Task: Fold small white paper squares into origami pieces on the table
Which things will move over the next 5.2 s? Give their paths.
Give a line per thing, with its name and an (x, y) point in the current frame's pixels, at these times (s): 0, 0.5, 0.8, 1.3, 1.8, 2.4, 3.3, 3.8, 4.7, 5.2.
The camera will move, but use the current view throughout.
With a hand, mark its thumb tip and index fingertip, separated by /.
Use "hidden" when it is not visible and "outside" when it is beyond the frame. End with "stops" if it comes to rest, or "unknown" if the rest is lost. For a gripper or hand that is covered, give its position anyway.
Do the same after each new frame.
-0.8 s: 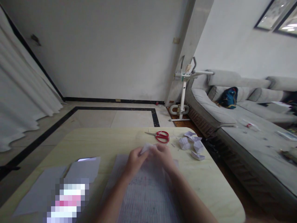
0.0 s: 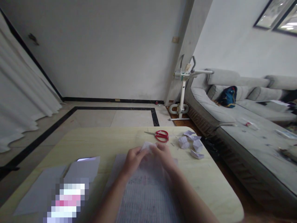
left hand: (149, 148)/(149, 155) (149, 148)/(150, 154) (149, 149)/(150, 155) (145, 146)/(146, 153) (146, 147)/(146, 153) (145, 146)/(146, 150) (148, 149)/(148, 149) (148, 151)/(148, 145) (145, 148)/(145, 146) (145, 147)/(143, 152)

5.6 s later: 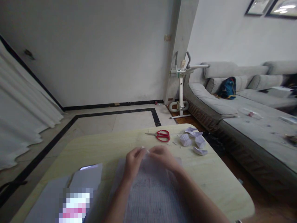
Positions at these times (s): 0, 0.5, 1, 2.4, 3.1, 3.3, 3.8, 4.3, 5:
right hand: (148, 153)/(148, 157) (147, 153)/(148, 157) (148, 153)/(149, 160) (146, 155)/(149, 161) (146, 154)/(148, 159) (148, 154)/(148, 158) (147, 153)/(148, 156) (148, 151)/(149, 153) (151, 149)/(151, 151)

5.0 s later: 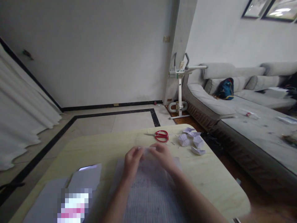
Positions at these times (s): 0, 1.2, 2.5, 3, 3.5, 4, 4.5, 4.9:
small folded white paper: (147, 152) (148, 151) (147, 148) (145, 147) stops
left hand: (143, 148)/(144, 151) (147, 150)/(147, 153) (143, 148)/(144, 157) (144, 148)/(145, 150) (144, 148)/(148, 148) (148, 149)/(150, 143) (150, 151)/(150, 144) (149, 150)/(150, 146)
right hand: (149, 149)/(149, 151) (151, 146)/(150, 152) (149, 148)/(150, 155) (147, 152)/(147, 146) (148, 151)/(146, 144) (149, 149)/(146, 143) (149, 149)/(148, 145) (149, 149)/(148, 151)

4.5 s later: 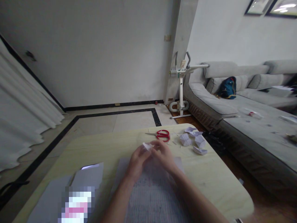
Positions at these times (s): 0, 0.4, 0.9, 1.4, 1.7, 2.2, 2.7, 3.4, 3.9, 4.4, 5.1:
left hand: (152, 150)/(152, 144) (151, 149)/(151, 145) (148, 148)/(149, 144) (150, 149)/(148, 145) (150, 149)/(148, 145) (147, 147)/(147, 144) (147, 148)/(147, 147) (147, 148)/(147, 148) (150, 151)/(148, 151) (149, 153)/(150, 148) (145, 150)/(148, 147)
right hand: (151, 148)/(150, 145) (150, 149)/(149, 150) (149, 150)/(149, 149) (152, 150)/(150, 146) (151, 151)/(149, 147) (153, 150)/(152, 152) (152, 150)/(152, 150) (153, 152)/(152, 150) (155, 150)/(156, 150) (152, 152)/(154, 153) (153, 151)/(150, 149)

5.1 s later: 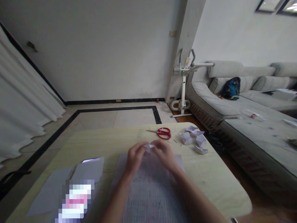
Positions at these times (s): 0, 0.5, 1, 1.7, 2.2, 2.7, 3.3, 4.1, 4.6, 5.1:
left hand: (146, 146)/(149, 144) (149, 146)/(149, 143) (150, 147)/(150, 146) (147, 146)/(147, 145) (150, 148)/(150, 146) (151, 147)/(152, 151) (147, 145)/(148, 150) (149, 146)/(150, 151) stops
right hand: (154, 148)/(151, 146) (151, 146)/(152, 142) (153, 145)/(153, 140) (151, 149)/(151, 148) (151, 144)/(152, 146) (152, 144)/(152, 146) (156, 150)/(148, 143) (152, 145)/(152, 149) stops

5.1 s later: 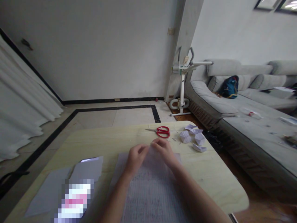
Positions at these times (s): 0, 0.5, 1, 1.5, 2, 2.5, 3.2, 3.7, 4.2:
left hand: (149, 146)/(150, 151) (146, 144)/(147, 145) (150, 146)/(150, 147) (148, 145)/(150, 148) (151, 147)/(151, 153) (149, 146)/(150, 153) (145, 143)/(147, 147) (147, 145)/(148, 142) (146, 144)/(146, 144)
right hand: (152, 143)/(152, 146) (153, 140)/(152, 144) (151, 142)/(150, 141) (150, 143)/(150, 145) (152, 143)/(153, 147) (152, 142)/(151, 144) (147, 150)/(146, 144) (151, 142)/(150, 144) (152, 142)/(153, 141)

